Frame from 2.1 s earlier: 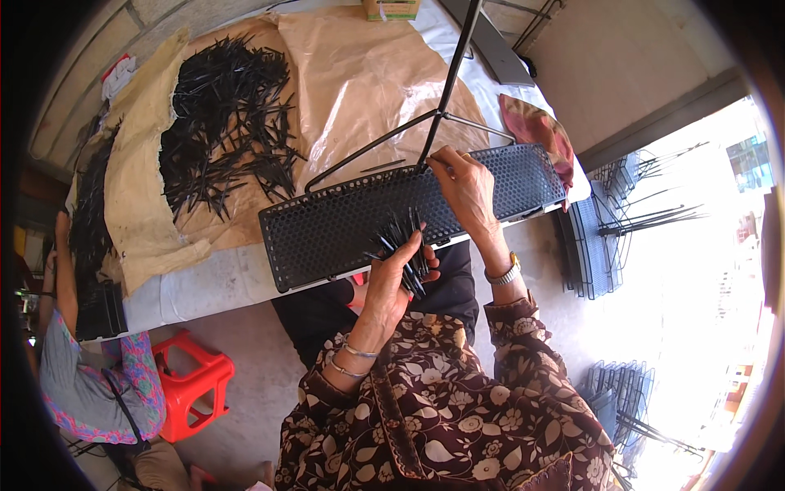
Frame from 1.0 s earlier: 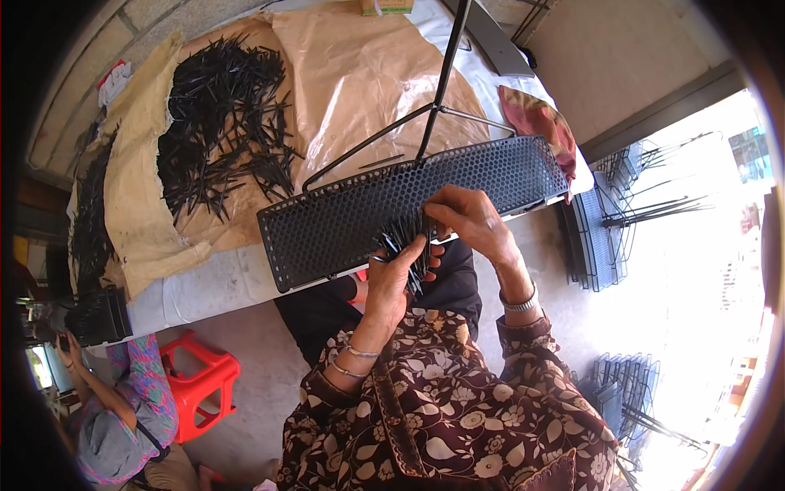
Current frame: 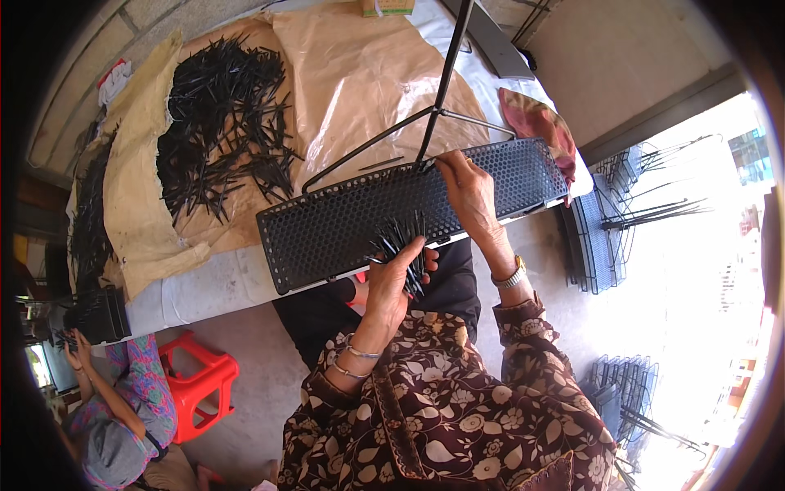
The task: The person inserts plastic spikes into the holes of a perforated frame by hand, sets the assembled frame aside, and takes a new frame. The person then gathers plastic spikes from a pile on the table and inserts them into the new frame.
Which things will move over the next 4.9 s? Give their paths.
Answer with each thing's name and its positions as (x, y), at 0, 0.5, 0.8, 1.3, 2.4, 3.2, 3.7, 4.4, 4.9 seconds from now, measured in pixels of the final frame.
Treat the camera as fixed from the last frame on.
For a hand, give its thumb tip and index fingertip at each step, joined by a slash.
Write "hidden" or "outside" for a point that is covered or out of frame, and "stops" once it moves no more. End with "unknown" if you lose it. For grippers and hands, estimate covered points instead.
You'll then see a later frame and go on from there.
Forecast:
black plastic spike: hidden hidden hidden (461, 173) (441, 158) hidden hidden hidden hidden
black plastic spike: hidden hidden hidden hidden hidden (429, 224) (447, 156) (435, 159) hidden
left hand: (422, 240)/(424, 242) (421, 238)/(425, 241) (424, 237)/(426, 238) (416, 232)/(422, 232) (418, 232)/(424, 233) (429, 232)/(429, 232) (413, 229)/(422, 224) (423, 228)/(429, 231) (422, 230)/(431, 238)
right hand: (440, 165)/(443, 159) (438, 164)/(438, 157) (441, 174)/(440, 163) (469, 161)/(471, 158) (455, 150)/(458, 146) (435, 213)/(433, 207) (460, 149)/(465, 147) (447, 157)/(451, 154) (434, 217)/(433, 214)

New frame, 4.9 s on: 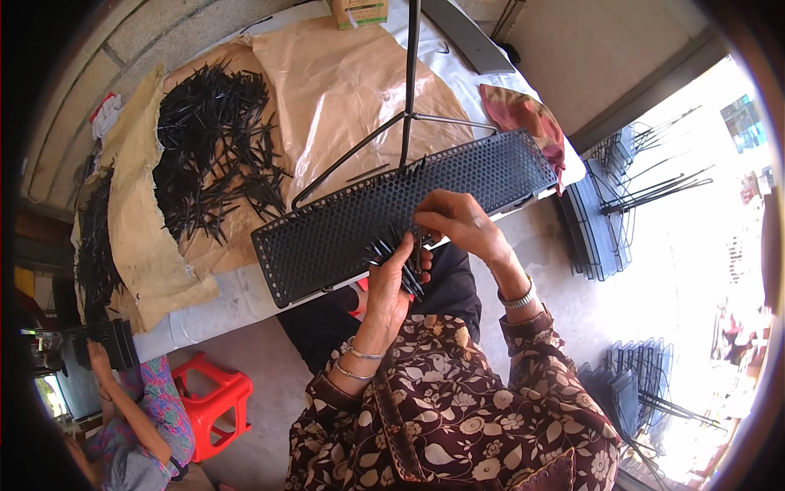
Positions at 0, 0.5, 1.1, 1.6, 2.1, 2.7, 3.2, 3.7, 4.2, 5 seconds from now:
black plastic spike: (413, 234) (428, 159) (413, 165) (411, 166) hidden hidden hidden hidden hidden hidden
black plastic spike: hidden hidden hidden hidden (432, 212) (436, 155) hidden hidden hidden hidden
black plastic spike: hidden hidden hidden hidden hidden hidden hidden (449, 175) (419, 163) hidden
right hand: (419, 220)/(419, 217) (442, 154)/(444, 150) (423, 167)/(424, 158) (423, 166)/(421, 157) (446, 185)/(444, 187) (445, 145)/(455, 148) (437, 174)/(443, 172) (457, 160)/(459, 161) (427, 164)/(431, 158) (463, 142)/(468, 139)

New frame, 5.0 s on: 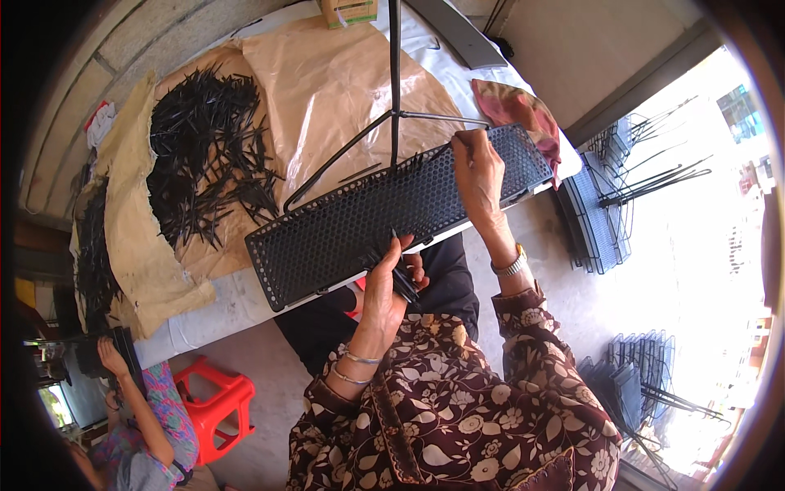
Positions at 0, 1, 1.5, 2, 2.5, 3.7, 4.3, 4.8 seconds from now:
bunch of black plastic spikes: (396, 270) (395, 259) (407, 225) (437, 215) (452, 223) (418, 232) stops
black plastic spike: hidden hidden hidden hidden (458, 205) (428, 156) (428, 156) hidden
left hand: (391, 239)/(413, 240) (378, 226)/(407, 222) (422, 202)/(433, 192) (457, 213)/(454, 230) (465, 215)/(467, 229) (430, 225)/(438, 230) (430, 222)/(434, 231) (438, 222)/(441, 226)
right hand: (456, 139)/(461, 136) (436, 158)/(437, 148) (469, 199)/(447, 179) (465, 193)/(447, 190) (466, 189)/(461, 200) (441, 151)/(446, 149) (438, 152)/(441, 150) (441, 200)/(440, 196)

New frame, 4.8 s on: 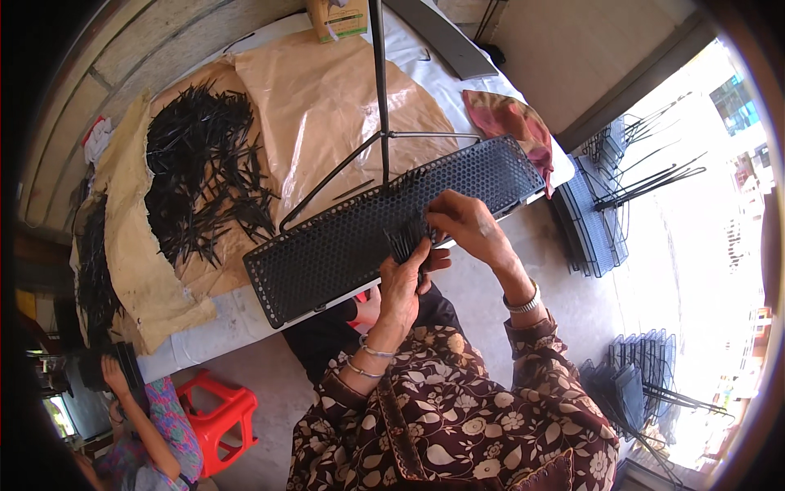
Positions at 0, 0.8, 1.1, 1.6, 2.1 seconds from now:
black plastic spike: (427, 230) (428, 167) (421, 169) hidden hidden
black plastic spike: hidden hidden hidden (438, 219) (429, 165)
right hand: (432, 216)/(432, 212) (439, 161)/(444, 158) (432, 166)/(432, 160) (449, 196)/(450, 194) (441, 159)/(447, 156)

